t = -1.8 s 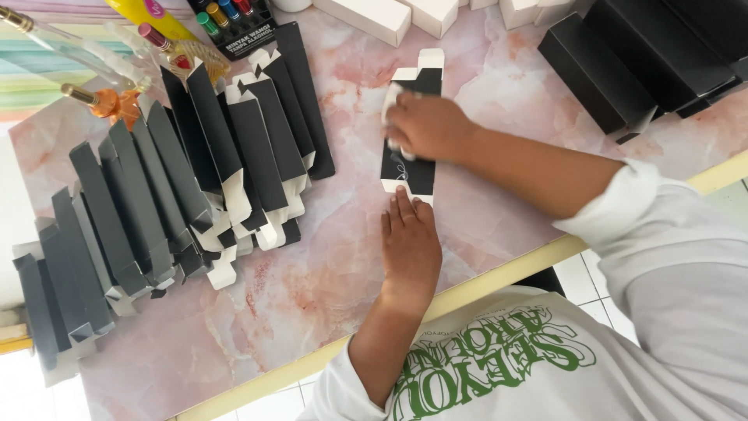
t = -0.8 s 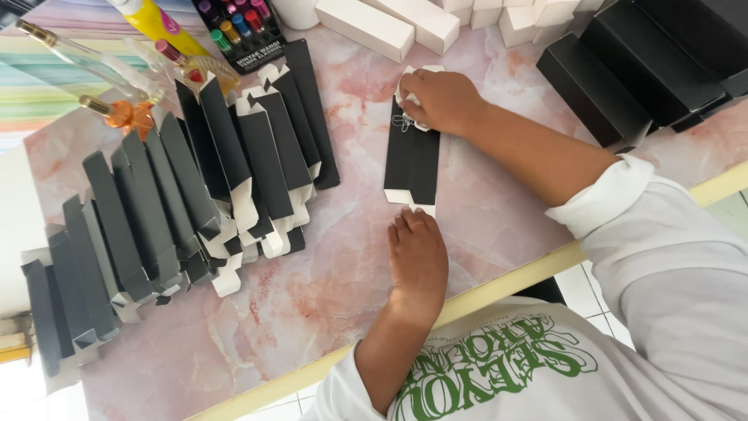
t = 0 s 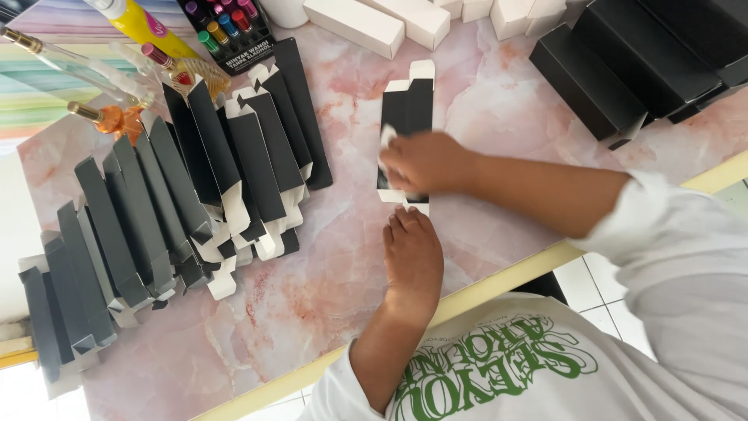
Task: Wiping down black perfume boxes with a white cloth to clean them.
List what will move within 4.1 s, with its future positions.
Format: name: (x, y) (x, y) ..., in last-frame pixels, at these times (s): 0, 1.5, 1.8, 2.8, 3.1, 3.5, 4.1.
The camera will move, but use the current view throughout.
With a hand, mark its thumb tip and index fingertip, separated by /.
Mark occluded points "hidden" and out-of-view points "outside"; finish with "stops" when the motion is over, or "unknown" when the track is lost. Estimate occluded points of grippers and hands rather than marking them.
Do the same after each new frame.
white cloth: (389, 152) (410, 78) (398, 120) (394, 134) (406, 95) (417, 134) (445, 203)
black perfume box: (406, 129) (416, 138) (415, 144) (417, 144) (414, 142) (410, 126) (408, 127)
left hand: (416, 226)/(411, 209) (418, 202)/(388, 166) (419, 203)/(381, 163) (419, 204)/(399, 157) (422, 204)/(399, 159) (388, 130)/(392, 100) (392, 125)/(392, 98)
right hand: (391, 172)/(392, 160) (421, 93)/(412, 81) (405, 145)/(404, 137) (405, 139)/(402, 138) (422, 115)/(418, 114) (432, 144)/(421, 146) (462, 200)/(456, 207)

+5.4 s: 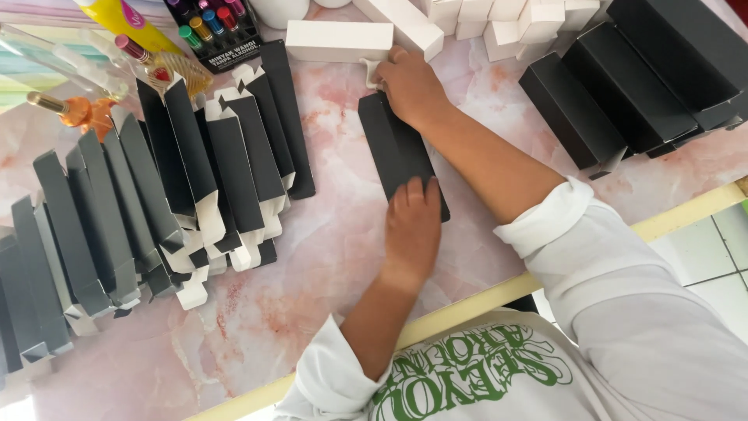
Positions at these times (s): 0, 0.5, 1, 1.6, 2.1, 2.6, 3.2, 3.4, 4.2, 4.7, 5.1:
white cloth: (373, 72) (391, 165) (355, 91) (373, 70) (354, 93) (386, 135) (415, 233) (407, 176) (413, 195) (470, 74) (424, 161)
black perfume box: (397, 143) (395, 136) (393, 145) (396, 145) (396, 149) (408, 145) (406, 148) (407, 144) (407, 146) (384, 136) (346, 114)
left hand: (422, 196)/(428, 175) (425, 203)/(427, 187) (424, 204)/(426, 180) (421, 211)/(425, 181) (421, 209)/(426, 182) (376, 169)/(372, 143) (396, 167)/(392, 143) (396, 171)/(390, 143) (392, 168)/(374, 141) (393, 176)/(357, 146) (369, 157)/(334, 142)
right hand: (383, 81)/(378, 80) (409, 170)/(402, 171) (367, 105)/(362, 104) (384, 79)/(379, 78) (366, 103)/(363, 102) (399, 147)/(399, 144) (435, 236)/(424, 241) (419, 183)/(410, 184) (430, 209)/(428, 205) (454, 66)/(437, 51) (404, 158)/(395, 118)

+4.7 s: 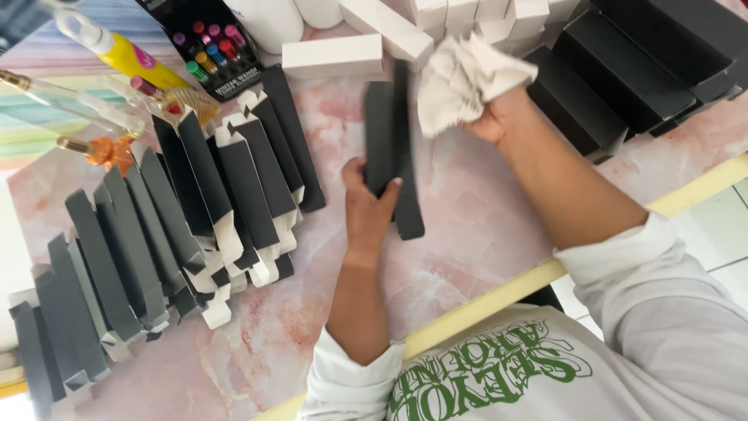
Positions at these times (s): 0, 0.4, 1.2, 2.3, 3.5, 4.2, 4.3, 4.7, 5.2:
white cloth: (467, 80) (431, 167) (455, 126) (430, 117) (431, 129) (413, 166) (415, 165) (432, 124) (404, 162)
black perfume box: (390, 146) (352, 130) (423, 154) (345, 141) (395, 149) (374, 148) (379, 149) (410, 159) (366, 145)
left hand: (402, 184)/(365, 159) (378, 168)/(343, 157) (401, 184)/(438, 178) (374, 168)/(352, 163) (415, 182)/(396, 175) (371, 177)/(371, 175) (378, 176)/(378, 181) (404, 182)/(407, 188) (367, 175)/(367, 175)
right hand: (451, 74)/(434, 61) (411, 165)/(400, 129) (448, 89)/(469, 62) (419, 135)/(432, 105) (426, 138)/(437, 97) (406, 186)/(404, 130) (403, 185)/(407, 119) (416, 139)/(445, 69) (397, 186)/(402, 127)

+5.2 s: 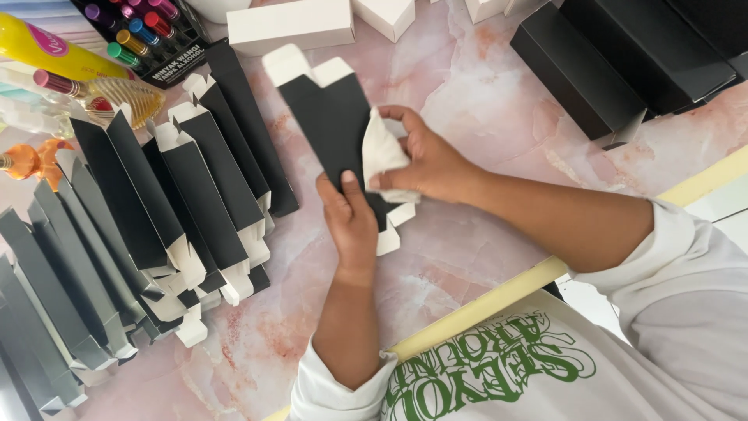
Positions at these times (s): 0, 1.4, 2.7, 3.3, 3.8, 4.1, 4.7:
white cloth: (383, 158) (365, 172) (404, 131) (405, 92) (392, 166) (406, 135) (400, 124)
black perfume box: (338, 138) (383, 152) (337, 139) (246, 183) (290, 158) (302, 184) (392, 176)
left hand: (341, 175)/(342, 173) (373, 195)/(370, 165) (341, 178)/(332, 148) (303, 201)/(275, 182) (345, 185)/(309, 165) (330, 193)/(305, 183) (393, 198)/(356, 155)
right hand: (375, 188)/(379, 113) (382, 194)/(356, 189) (388, 171)/(367, 132) (416, 119)/(391, 85) (384, 195)/(371, 147) (404, 168)/(396, 109) (399, 138)/(401, 69)

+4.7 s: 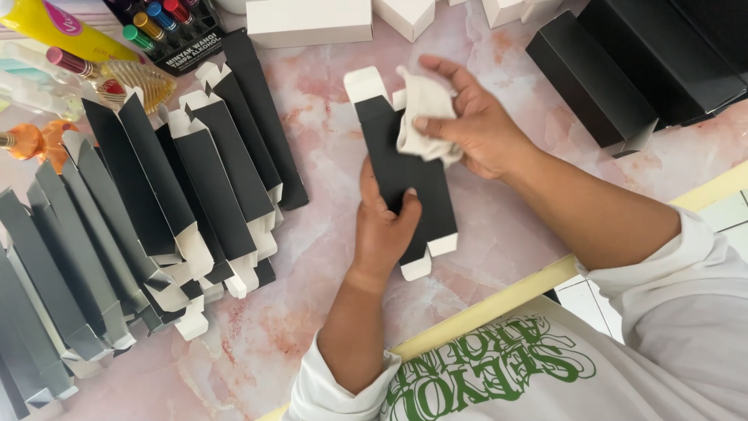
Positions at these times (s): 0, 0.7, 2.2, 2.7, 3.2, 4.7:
white cloth: (427, 117) (469, 77) (377, 190) (377, 190) (413, 142) (441, 162)
black perfume box: (406, 173) (383, 163) (164, 154) (153, 166) stops
black perfume box: (589, 82) (589, 82) (589, 82) (589, 82) (589, 82) (418, 111)
left hand: (407, 194)/(371, 150) (391, 184)/(337, 144) (270, 266)/(187, 234) (366, 245)/(299, 198) (400, 153)/(392, 118) (342, 167)/(320, 132)
right hand: (415, 135)/(420, 67) (463, 45)/(480, 16) (111, 139)/(132, 75) (211, 84)/(195, 42) (405, 150)/(397, 115) (469, 71)/(486, 34)

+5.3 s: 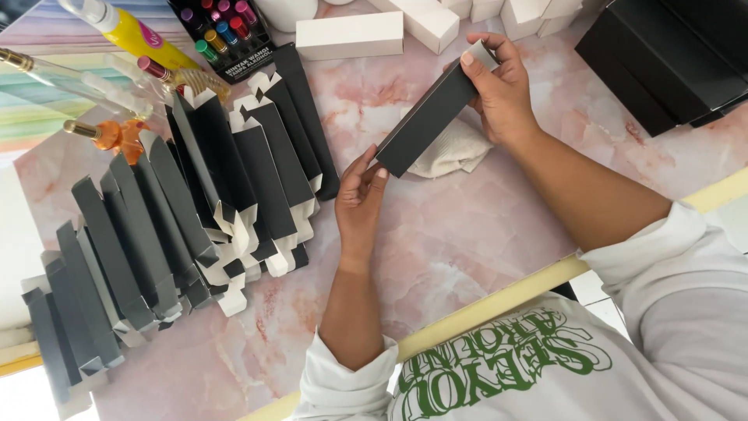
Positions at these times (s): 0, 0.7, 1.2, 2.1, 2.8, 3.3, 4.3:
white cloth: (452, 150) (452, 150) (452, 150) (452, 150) (452, 150) (452, 150) (411, 150)
black perfume box: (430, 113) (446, 109) (446, 110) (450, 117) (460, 121) (439, 132) (420, 141)
left hand: (383, 173)/(372, 148) (382, 185)/(366, 147) (402, 184)/(388, 151) (416, 187)/(397, 165) (430, 197)/(414, 165) (424, 195)/(409, 172) (415, 175)/(375, 151)
right hand: (464, 54)/(473, 41) (478, 48)/(487, 33) (477, 52)/(489, 37) (476, 47)/(486, 38) (471, 70)/(492, 52) (428, 125)/(425, 110) (439, 156)/(413, 146)

